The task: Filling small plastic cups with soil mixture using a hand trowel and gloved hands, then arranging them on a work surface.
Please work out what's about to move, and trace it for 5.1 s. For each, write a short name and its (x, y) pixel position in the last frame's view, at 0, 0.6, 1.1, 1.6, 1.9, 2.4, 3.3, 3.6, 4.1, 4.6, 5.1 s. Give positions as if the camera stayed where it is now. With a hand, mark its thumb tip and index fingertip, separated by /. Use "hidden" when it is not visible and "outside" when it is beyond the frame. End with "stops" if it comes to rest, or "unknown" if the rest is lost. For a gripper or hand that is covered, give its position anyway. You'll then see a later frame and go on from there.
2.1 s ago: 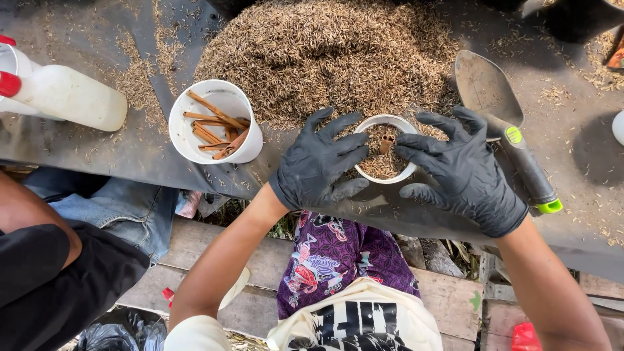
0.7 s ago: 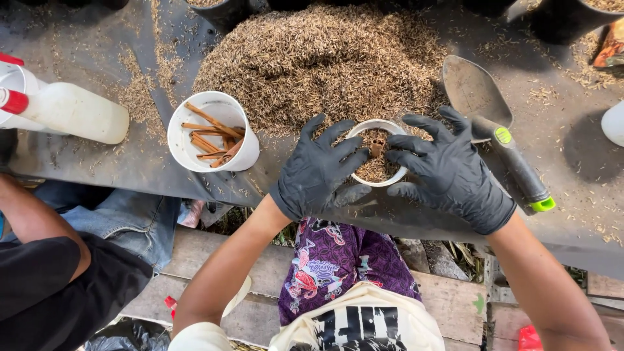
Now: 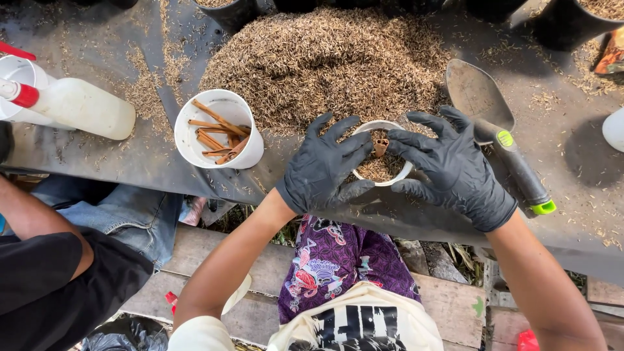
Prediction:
left hand: (322, 160)/(348, 130) (334, 172)/(356, 154) (370, 202)/(371, 177) (374, 183)/(363, 180) (377, 187)/(366, 181) (369, 183)/(365, 164) (372, 187)/(368, 163) (369, 189)/(367, 163) (371, 189)/(368, 163) (371, 189)/(373, 161) (372, 189)/(383, 164)
right hand: (391, 190)/(389, 146) (382, 202)/(381, 157) (407, 195)/(409, 162) (413, 194)/(420, 173) (375, 193)/(382, 175) (382, 184)/(390, 159) (374, 189)/(384, 164) (378, 190)/(388, 165) (379, 186)/(389, 162) (379, 190)/(387, 158) (382, 194)/(381, 160)

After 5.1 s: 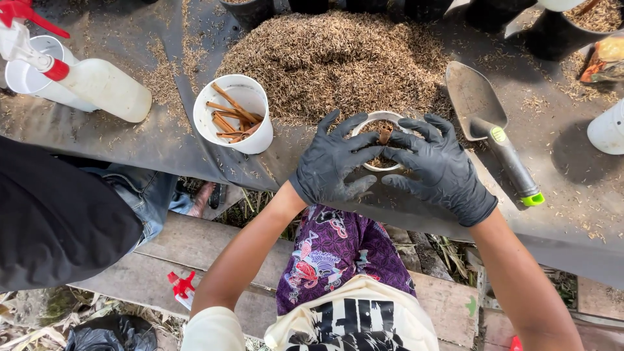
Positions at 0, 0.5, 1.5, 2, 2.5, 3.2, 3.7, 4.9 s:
left hand: (374, 175)/(386, 151) (373, 178)/(378, 150) (355, 151)/(366, 115) (371, 171)/(370, 139) (374, 181)/(372, 153) (375, 169)/(379, 156) (382, 176)/(369, 164) (379, 173)/(379, 158)
right hand: (383, 179)/(384, 148) (384, 183)/(380, 149) (386, 176)/(385, 138) (397, 179)/(390, 143) (389, 184)/(394, 151) (381, 179)/(388, 155) (383, 179)/(397, 161) (385, 173)/(396, 160)

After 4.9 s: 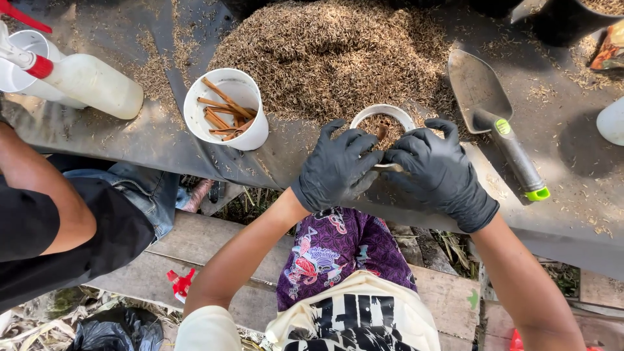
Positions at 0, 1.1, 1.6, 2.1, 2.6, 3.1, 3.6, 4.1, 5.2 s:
left hand: (377, 171)/(377, 155) (369, 160)/(373, 144) (374, 169)/(370, 133) (369, 163)/(368, 135) (378, 171)/(379, 142) (376, 177)/(371, 150) (377, 169)/(369, 141) (380, 165)/(370, 135) (381, 173)/(379, 148)
right hand: (383, 170)/(395, 157) (382, 176)/(387, 143) (393, 165)/(384, 124) (394, 166)/(384, 133) (382, 178)/(382, 142) (383, 178)/(385, 146) (387, 133)/(386, 110) (377, 133)/(376, 122) (386, 171)/(388, 141)

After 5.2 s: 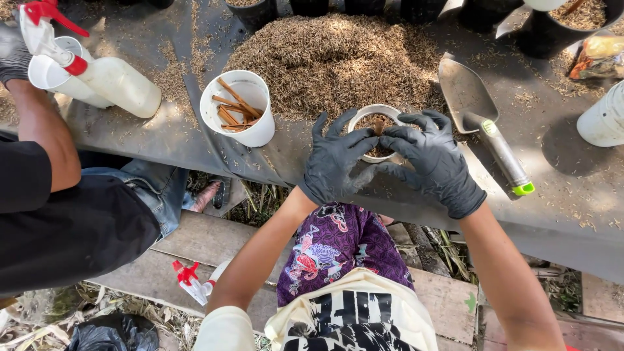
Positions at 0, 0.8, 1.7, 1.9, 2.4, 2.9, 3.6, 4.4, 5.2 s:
left hand: (377, 167)/(375, 144) (379, 165)/(374, 138) (371, 162)/(371, 128) (371, 162)/(367, 134) (371, 158)/(362, 141) (371, 162)/(363, 147) (380, 163)/(356, 113) (379, 165)/(353, 114) (377, 161)/(348, 111)
right hand: (382, 166)/(385, 138) (383, 161)/(378, 120) (386, 167)/(386, 133) (387, 170)/(392, 140) (385, 164)/(396, 144) (383, 162)/(390, 147) (388, 160)/(412, 107) (379, 165)/(405, 116) (381, 164)/(416, 113)

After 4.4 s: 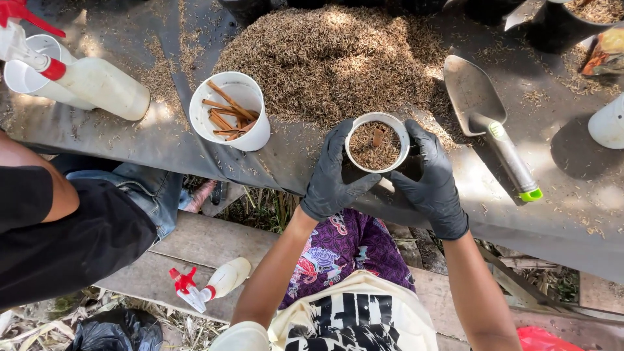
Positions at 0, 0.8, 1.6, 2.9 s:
white plastic cup with soil mix and a cinnamon stick: (376, 143) (378, 140) (376, 140) (342, 80)
left hand: (380, 174)/(353, 120) (378, 170)/(348, 116) (389, 170)/(343, 110) (360, 116)/(292, 41)
right hand: (380, 171)/(408, 120) (382, 171)/(419, 117) (396, 158)/(410, 123) (367, 98)/(376, 69)

